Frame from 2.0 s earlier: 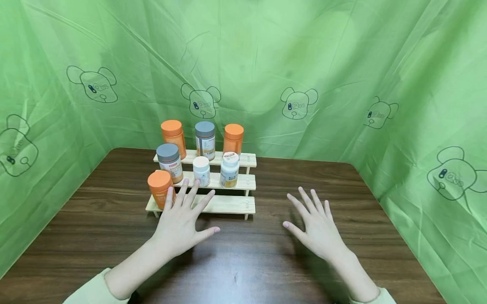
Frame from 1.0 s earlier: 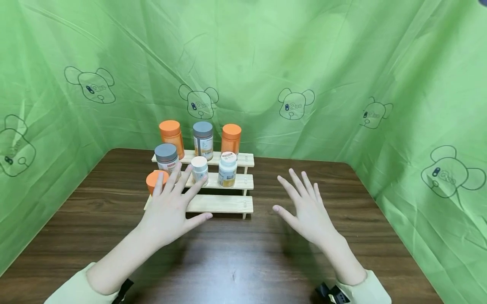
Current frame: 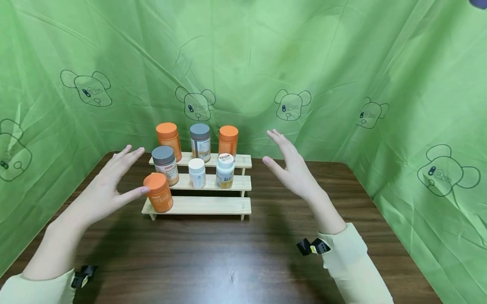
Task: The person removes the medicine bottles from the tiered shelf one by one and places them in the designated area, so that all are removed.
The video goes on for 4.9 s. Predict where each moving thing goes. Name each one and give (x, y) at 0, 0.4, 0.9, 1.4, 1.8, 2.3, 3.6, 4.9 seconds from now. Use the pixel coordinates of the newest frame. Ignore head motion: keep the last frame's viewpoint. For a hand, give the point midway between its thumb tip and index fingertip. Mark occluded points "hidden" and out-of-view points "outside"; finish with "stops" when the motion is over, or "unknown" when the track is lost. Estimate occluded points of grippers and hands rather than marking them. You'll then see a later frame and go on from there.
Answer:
small orange medicine bottle: (228, 141) (228, 141) (228, 141) (228, 141) (227, 141) (227, 141) (248, 142) (278, 148)
left hand: (141, 172) (131, 179) (135, 192) (136, 199) (135, 203) (138, 207) stops
right hand: (265, 145) (255, 133) (248, 127) (238, 130) (230, 131) (228, 133) (251, 129) (282, 138)

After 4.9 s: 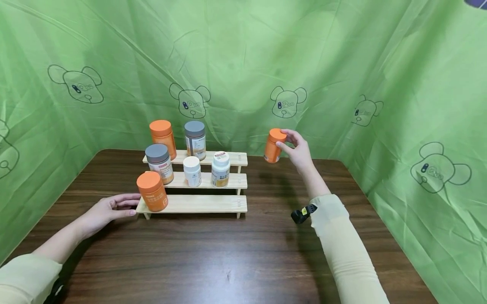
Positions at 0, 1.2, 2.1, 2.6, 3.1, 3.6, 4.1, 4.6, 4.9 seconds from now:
small orange medicine bottle: (275, 146) (272, 157) (266, 158) stops
right hand: (279, 136) (274, 148) (270, 150) (273, 146) (272, 137) (265, 128) (252, 121) (233, 120) (220, 122)

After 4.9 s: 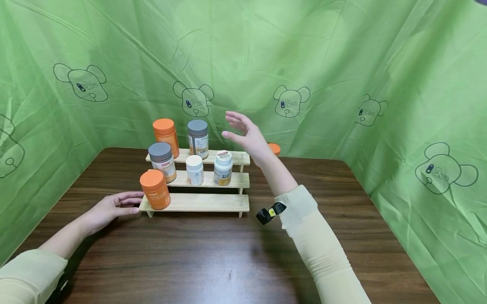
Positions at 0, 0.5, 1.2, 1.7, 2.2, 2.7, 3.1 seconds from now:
gray-lidded medicine bottle: (198, 139) (198, 139) (198, 138) (198, 139) (200, 139) (207, 136) (218, 131)
right hand: (222, 122) (209, 123) (197, 126) (196, 126) (198, 127) (206, 123) (217, 119)

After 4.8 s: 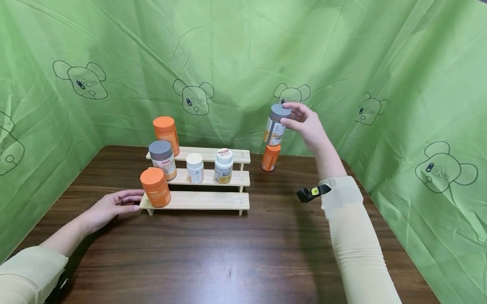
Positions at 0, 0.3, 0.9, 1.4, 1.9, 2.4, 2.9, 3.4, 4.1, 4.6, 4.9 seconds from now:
gray-lidded medicine bottle: (276, 125) (284, 126) (292, 136) (291, 145) (291, 151) (293, 157) (288, 160) (285, 160) (290, 157) stops
right hand: (282, 112) (290, 116) (298, 126) (296, 137) (296, 146) (297, 151) (300, 151) (290, 152) (295, 150) (298, 144) (296, 136)

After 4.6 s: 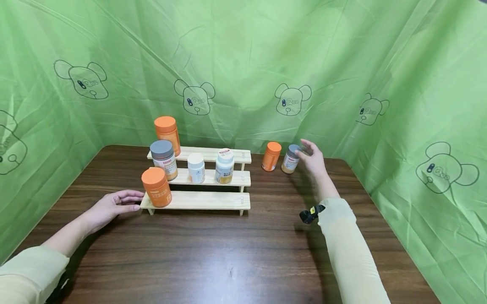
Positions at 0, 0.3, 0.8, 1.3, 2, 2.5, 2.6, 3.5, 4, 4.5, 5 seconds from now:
right hand: (299, 144) (297, 137) (288, 124) (274, 118) (234, 121) (200, 125) (194, 127) (171, 124) (165, 125) stops

